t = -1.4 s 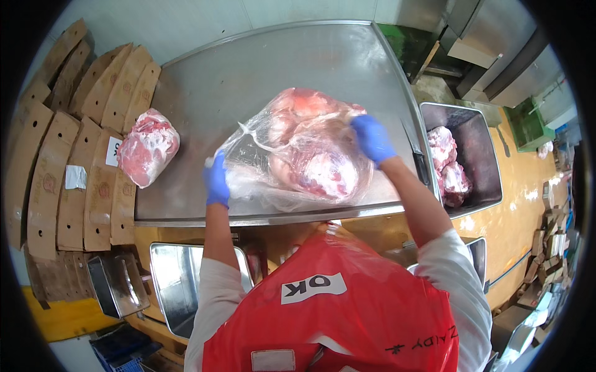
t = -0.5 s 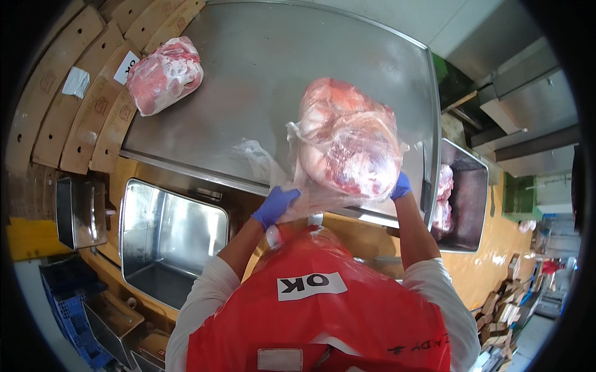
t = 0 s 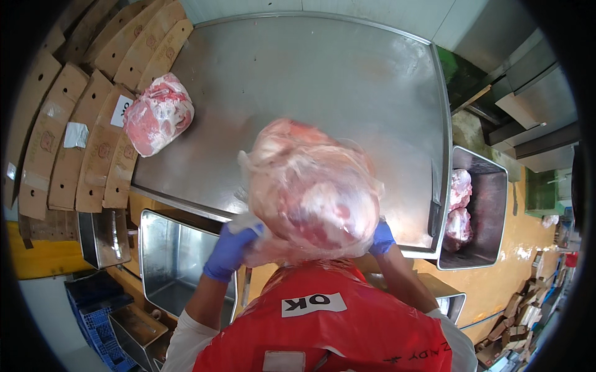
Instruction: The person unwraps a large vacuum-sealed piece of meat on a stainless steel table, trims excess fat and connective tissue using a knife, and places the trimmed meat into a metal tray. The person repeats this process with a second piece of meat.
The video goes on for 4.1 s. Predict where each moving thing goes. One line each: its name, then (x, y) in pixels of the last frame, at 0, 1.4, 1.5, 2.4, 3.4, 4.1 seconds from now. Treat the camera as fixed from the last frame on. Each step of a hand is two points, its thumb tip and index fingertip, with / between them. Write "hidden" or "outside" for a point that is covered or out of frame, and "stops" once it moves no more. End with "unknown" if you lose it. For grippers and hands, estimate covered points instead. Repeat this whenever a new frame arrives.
large pork leg with pale skin: (312, 191) (282, 111) (283, 112) (283, 138) (275, 160) (355, 96)
clear plastic wrap: (289, 237) (274, 188) (277, 188) (296, 211) (280, 217) (260, 189)
blue and white product label: hidden (266, 85) (267, 87) (278, 108) (285, 123) hidden
left hand: (257, 226)/(260, 219) (233, 164)/(230, 158) (236, 161)/(233, 156) (266, 208)/(269, 212) (223, 188)/(232, 181) (180, 195)/(189, 192)
right hand: (363, 213)/(356, 207) (330, 142)/(339, 130) (328, 144)/(337, 130) (332, 213)/(323, 219) (330, 200)/(329, 190) (310, 211)/(306, 207)

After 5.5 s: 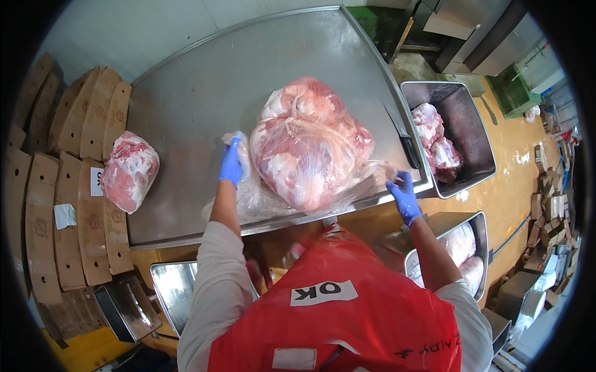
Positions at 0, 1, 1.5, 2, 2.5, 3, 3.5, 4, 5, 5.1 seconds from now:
large pork leg with pale skin: (309, 144) (310, 136) (312, 142) (307, 146) (275, 202) (247, 124) (246, 85) (246, 85) (258, 107) (263, 114)
clear plastic wrap: (275, 191) (247, 200) (244, 196) (243, 188) (271, 232) (258, 184) (265, 170) (277, 162) (273, 183) (275, 184)
blue and white product label: hidden hidden hidden hidden hidden (246, 95) (231, 61) (231, 61) (248, 81) (257, 87)
left hand: (234, 137)/(240, 135) (209, 172)/(200, 168) (273, 162)/(284, 155) (273, 193)/(275, 190) (230, 246)/(241, 246) (250, 198)/(255, 203) (211, 203)/(194, 205) (249, 145)/(215, 149) (230, 164)/(230, 164) (233, 168)/(233, 168)
right hand: (387, 184)/(392, 173) (359, 115)/(341, 122) (362, 132)/(342, 132) (355, 132)/(334, 136) (323, 165)/(302, 176) (317, 144)/(317, 152) (336, 167)/(342, 167) (295, 109)/(313, 95) (301, 170)/(305, 173) (304, 180)/(310, 179)

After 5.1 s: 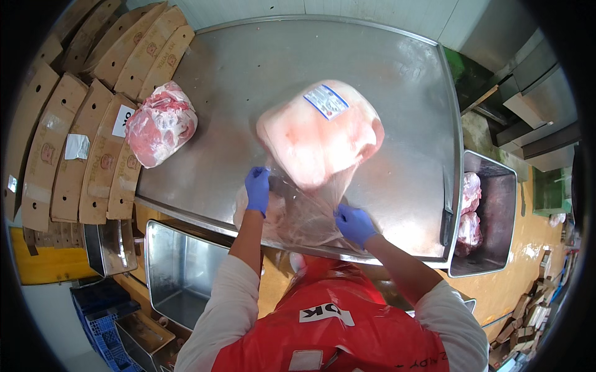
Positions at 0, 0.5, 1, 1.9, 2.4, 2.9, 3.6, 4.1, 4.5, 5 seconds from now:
large pork leg with pale skin: (320, 132) (316, 145) (324, 148) (338, 83) (336, 106) (325, 163) (326, 166) (326, 166) (317, 165) (323, 165)
clear plastic wrap: (304, 209) (310, 218) (316, 226) (313, 187) (274, 202) (284, 232) (303, 216) (293, 217) (275, 228) (278, 219)
blue and white product label: (326, 101) (320, 113) (327, 116) hidden hidden hidden hidden hidden hidden hidden
left hand: (266, 170)/(266, 170) (277, 167)/(283, 164) (297, 194)/(300, 197) (272, 213)/(273, 219) (192, 241)/(193, 242) (285, 189)/(285, 170) (292, 132)/(292, 135) (253, 110)/(255, 112) (257, 182)/(257, 188) (252, 173)/(240, 160)
right hand: (335, 217)/(340, 217) (326, 107)/(331, 96) (362, 177)/(350, 171) (337, 199)/(333, 204) (321, 211)/(329, 191) (346, 204)/(354, 200) (382, 235)/(384, 229) (383, 230)/(395, 199) (344, 212)/(364, 177) (389, 175)/(371, 169)

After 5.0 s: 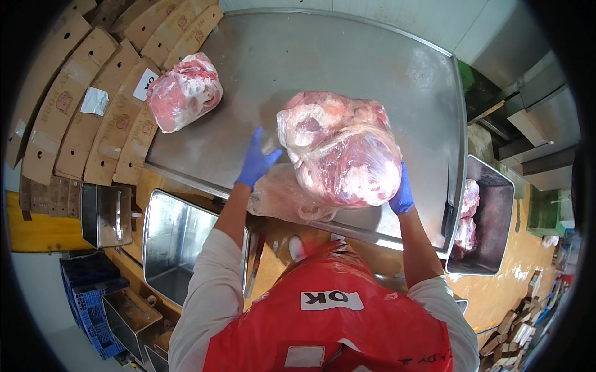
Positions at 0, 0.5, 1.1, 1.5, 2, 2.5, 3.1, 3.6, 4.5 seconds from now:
large pork leg with pale skin: (340, 149) (335, 153) (348, 102) (356, 84) (351, 85) (348, 90) (348, 90) (348, 90) (349, 110)
clear plastic wrap: (293, 193) (297, 193) (332, 175) (331, 173) (328, 168) (324, 170) (324, 171) (332, 180) (318, 190)
blue and white product label: hidden hidden (359, 113) (358, 56) (358, 56) (344, 56) (402, 77) (391, 113) hidden
left hand: (273, 147)/(263, 132) (289, 155)/(306, 148) (322, 134)/(320, 143) (253, 196)/(249, 194) (306, 209)/(273, 178) (305, 209)/(273, 178) (285, 200)/(264, 182) (319, 121)/(310, 117) (304, 138)/(307, 142)
right hand: (402, 163)/(386, 156) (397, 161)/(379, 155) (374, 145)/(373, 148) (382, 210)/(383, 211) (368, 94)/(376, 76) (346, 63)/(348, 55) (401, 80)/(405, 84) (377, 113)/(372, 112) (354, 159)/(355, 158)

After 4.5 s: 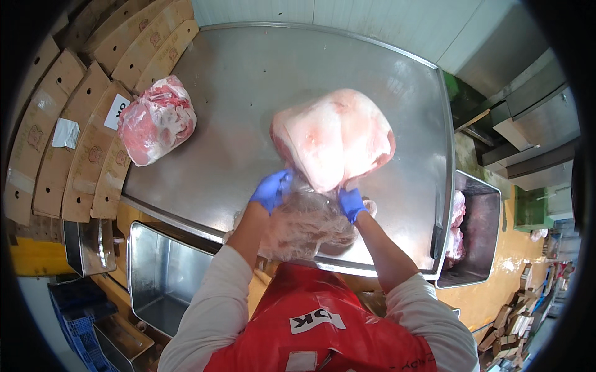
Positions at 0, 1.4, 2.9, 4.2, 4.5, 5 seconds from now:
large pork leg with pale skin: (332, 138) (376, 115) (360, 169) (365, 173) stops
clear plastic wrap: (303, 223) (293, 202) (316, 205) (325, 209) (315, 221) (314, 227)
left hand: (286, 170)/(289, 174) (215, 187)/(221, 186) (303, 66)/(306, 67) (324, 78)/(325, 82) (305, 137)/(293, 130) (279, 198)/(274, 201)
right hand: (338, 187)/(339, 185) (369, 157)/(367, 161) (385, 142)/(393, 130) (432, 219)/(432, 219) (446, 226)/(436, 225) (376, 251)/(377, 249)

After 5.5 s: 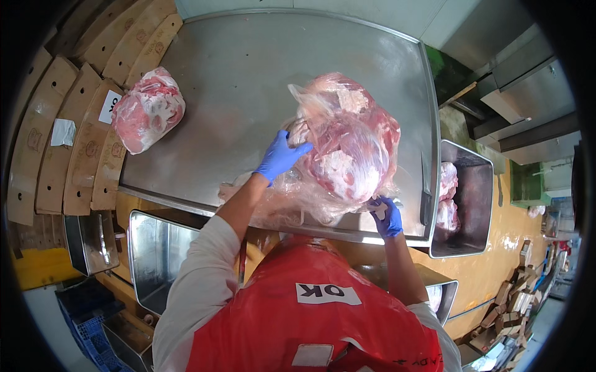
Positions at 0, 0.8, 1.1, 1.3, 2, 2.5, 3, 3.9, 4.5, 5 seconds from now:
large pork leg with pale skin: (348, 138) (341, 143) (341, 143) (339, 142) (297, 160) (307, 90) (309, 68) stops
clear plastic wrap: (296, 191) (292, 193) (293, 197) (271, 190) (293, 206) (297, 168) (285, 162) (286, 156) (293, 139) (294, 145)
left hand: (305, 144)/(293, 138) (258, 179)/(254, 178) (296, 168)/(297, 165) (302, 171)/(308, 170) (243, 180)/(250, 181) (246, 201)/(253, 202) (262, 204)/(238, 171) (261, 191)/(246, 176) (312, 156)/(309, 128) (301, 148)/(293, 125)
right hand: (376, 208)/(379, 198) (398, 182)/(396, 180) (397, 161)/(383, 155) (396, 154)/(379, 148) (361, 166)/(348, 164) (351, 189)/(351, 190) (318, 165)/(329, 140) (266, 200)/(270, 167) (336, 121)/(347, 118) (353, 57)/(357, 62)

